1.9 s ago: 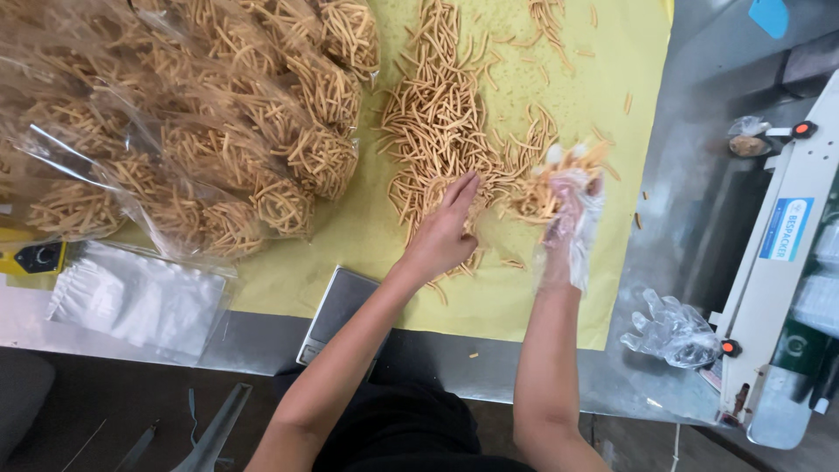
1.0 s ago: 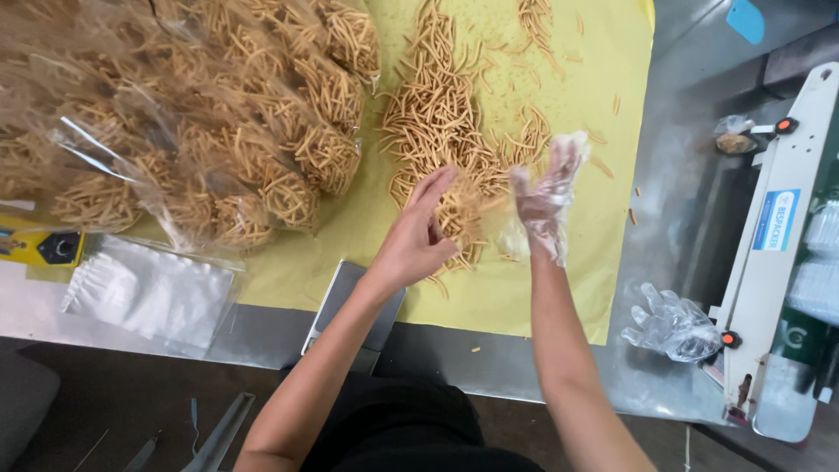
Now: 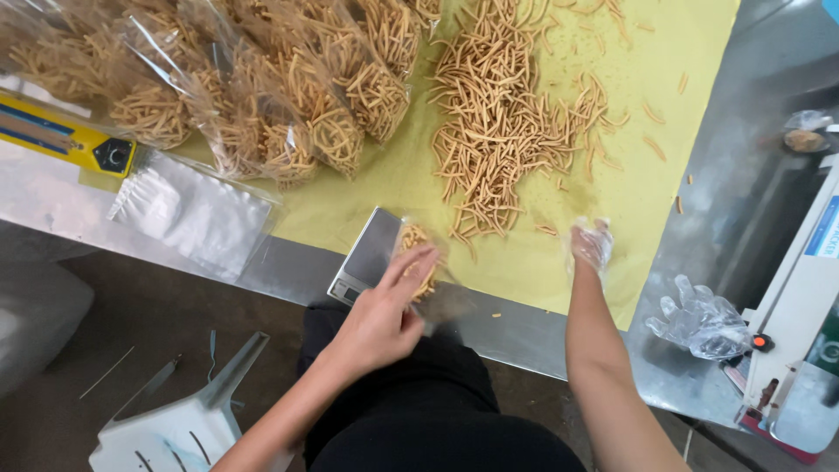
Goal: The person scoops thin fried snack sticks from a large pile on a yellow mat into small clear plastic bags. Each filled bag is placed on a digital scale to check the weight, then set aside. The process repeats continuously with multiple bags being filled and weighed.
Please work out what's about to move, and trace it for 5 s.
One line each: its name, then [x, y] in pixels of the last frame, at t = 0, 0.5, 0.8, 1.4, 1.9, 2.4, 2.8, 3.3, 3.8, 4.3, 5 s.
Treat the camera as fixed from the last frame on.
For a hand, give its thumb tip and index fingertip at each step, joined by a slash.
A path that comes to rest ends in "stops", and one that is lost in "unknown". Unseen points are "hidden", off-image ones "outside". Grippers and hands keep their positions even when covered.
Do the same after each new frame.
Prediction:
clear plastic snack bag: [422, 269] [411, 271] [408, 263] [401, 271] stops
left hand: [403, 314]/[422, 253] [392, 305]/[402, 243] [391, 291]/[402, 246] [373, 276]/[375, 241] [361, 275]/[362, 241] [339, 286]/[339, 252] [312, 303]/[308, 269] [328, 293]/[325, 261] [350, 289]/[350, 255] [323, 303]/[318, 272] [355, 294]/[353, 259]
right hand: [577, 215]/[594, 219] [519, 173]/[524, 154] [489, 176]/[507, 151] [494, 186]/[506, 170] [519, 256]/[524, 247] [535, 243]/[537, 233] [515, 215]/[531, 206] [510, 196]/[511, 202] [449, 280]/[457, 266] [498, 209]/[490, 209] [529, 258]/[537, 251]

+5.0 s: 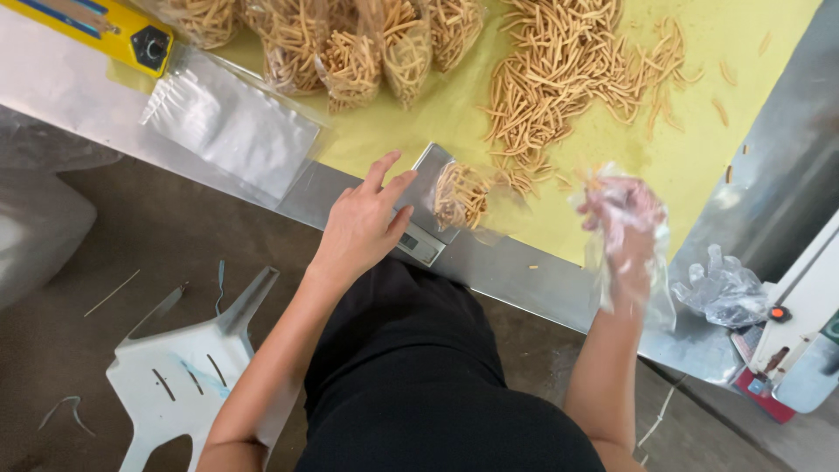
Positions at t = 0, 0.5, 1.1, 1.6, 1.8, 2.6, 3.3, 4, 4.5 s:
clear plastic snack bag: [463, 197] [463, 197] [463, 197] [463, 197] [445, 177] [481, 70] [448, 56] stops
clear plastic snack bag: hidden hidden hidden hidden hidden hidden hidden [239, 137] [295, 154]
left hand: [407, 214]/[410, 176] [411, 219]/[415, 180] [437, 209]/[445, 170] [494, 205]/[500, 200] [485, 207]/[482, 205] [454, 63]/[492, 19] [342, 148]/[341, 142] [224, 153]/[228, 147] [288, 161]/[298, 149]
right hand: [589, 200]/[598, 193] [519, 232]/[522, 222] [612, 170]/[622, 158] [567, 150]/[598, 124] [489, 173]/[499, 134] [517, 70]/[511, 27] outside [527, 216]/[565, 209] [545, 80]/[611, 65]

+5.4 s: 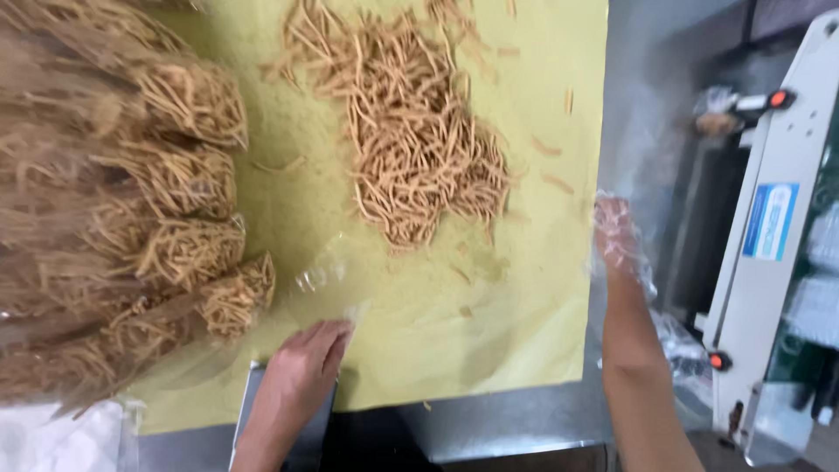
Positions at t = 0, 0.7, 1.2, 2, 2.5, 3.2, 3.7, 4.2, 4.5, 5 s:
clear plastic snack bag: [321, 282] [308, 237] [294, 214] [307, 223] [298, 221] [294, 276] [324, 249] [368, 235] [360, 262] [420, 264]
handful of fried snack sticks: hidden hidden hidden hidden hidden hidden hidden [473, 221] [521, 217] [435, 275]
left hand: [346, 346]/[346, 334] [317, 311]/[324, 262] [303, 297]/[315, 258] [337, 278]/[322, 264] [321, 302]/[321, 263] [320, 346]/[325, 300] [352, 293]/[355, 242] [395, 258]/[405, 222] [413, 264]/[424, 232] [431, 285]/[421, 229]
right hand: [632, 198]/[619, 186] [606, 94]/[601, 68] outside outside [274, 109]/[241, 57] [434, 101]/[438, 44] [405, 215]/[406, 132] [446, 234]/[460, 181] [510, 216]/[511, 190] [430, 311]/[471, 250]

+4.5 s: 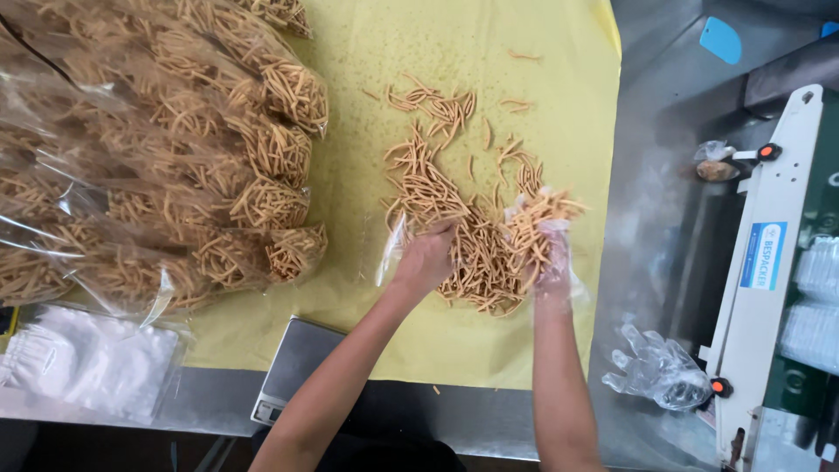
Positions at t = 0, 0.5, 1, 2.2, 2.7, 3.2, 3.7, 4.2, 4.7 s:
clear plastic snack bag: [397, 249] [451, 243] [443, 248] [445, 258] [436, 262] [394, 312] [350, 396] [325, 392] [323, 372]
handful of fried snack sticks: [537, 226] [465, 240] hidden hidden hidden hidden hidden hidden hidden
handful of fried snack sticks: hidden hidden [503, 246] [479, 246] hidden hidden hidden hidden hidden
left hand: [442, 255]/[453, 229] [458, 263]/[454, 213] [427, 272]/[424, 208] [440, 275]/[427, 214] [409, 297]/[404, 232] [346, 402]/[367, 329] [301, 471]/[320, 405] [285, 462]/[289, 398] [300, 428]/[294, 388]
right hand: [528, 222]/[530, 204] [458, 273]/[496, 218] [493, 263]/[522, 234] [468, 256]/[494, 238] [530, 322]/[545, 243] [511, 294]/[534, 290] [449, 245]/[462, 227] [449, 267]/[476, 243] [470, 256]/[485, 252]

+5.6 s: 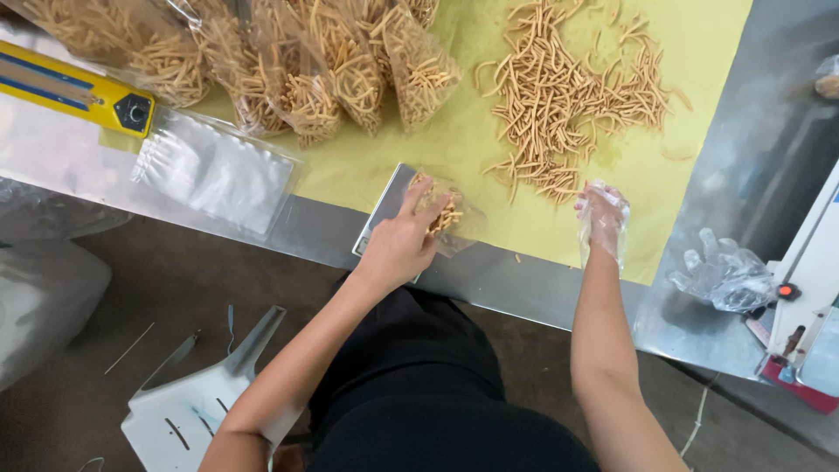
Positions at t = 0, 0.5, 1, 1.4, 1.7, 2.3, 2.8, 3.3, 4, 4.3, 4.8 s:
clear plastic snack bag: [443, 215] [443, 214] [440, 228] [432, 224] [423, 224] [423, 224] [423, 224] [433, 236] [481, 31] [440, 22] [440, 22]
left hand: [427, 242]/[445, 198] [428, 240]/[456, 192] [421, 253]/[439, 208] [405, 238]/[423, 202] [379, 234]/[391, 200] [343, 251]/[347, 219] [372, 242]/[378, 211] [432, 222]/[437, 215] [475, 35]/outside [421, 28]/outside [269, 218]/[238, 202]
right hand: [588, 189]/[594, 187] [583, 200]/[587, 199] [554, 215]/[560, 210] [496, 236]/[507, 227] [535, 223]/[543, 208] [566, 176]/[569, 168] [566, 194]/[573, 195] [598, 182]/[597, 180] [590, 202]/[595, 195] [560, 160]/[557, 156] [461, 210]/[469, 204]

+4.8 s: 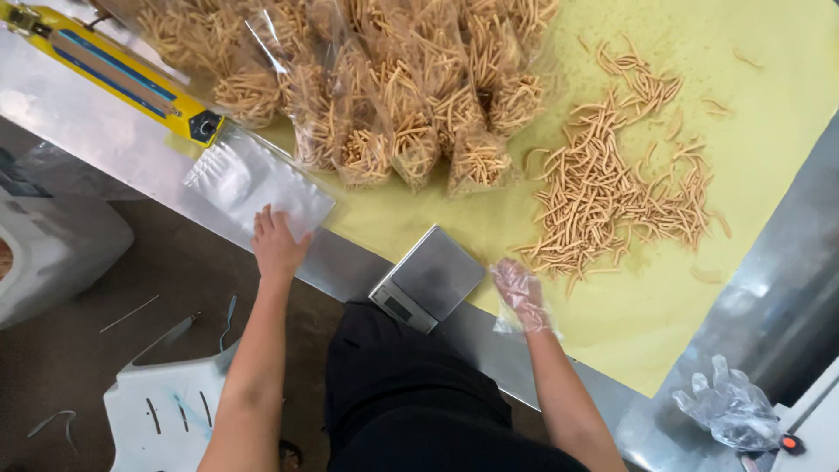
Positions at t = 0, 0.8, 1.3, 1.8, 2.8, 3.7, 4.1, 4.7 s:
clear plastic snack bag: hidden [295, 205] [263, 173] [336, 193] [194, 311] [563, 219] [540, 200] [544, 207]
handful of fried snack sticks: hidden hidden hidden hidden hidden [610, 189] [615, 215] [677, 242]
left hand: [309, 234]/[285, 212] [307, 240]/[295, 225] [257, 188]/[253, 179] [332, 206]/[345, 198] [202, 285]/[223, 246] [558, 255]/[564, 247] [557, 235]/[560, 234] [573, 226]/[591, 217]
right hand: [492, 269]/[501, 264] [576, 304]/[586, 313] [527, 212]/[538, 191] [515, 256]/[518, 231] [588, 264]/[619, 248] [573, 197]/[626, 147] [580, 211]/[632, 178] [676, 251]/[672, 232]

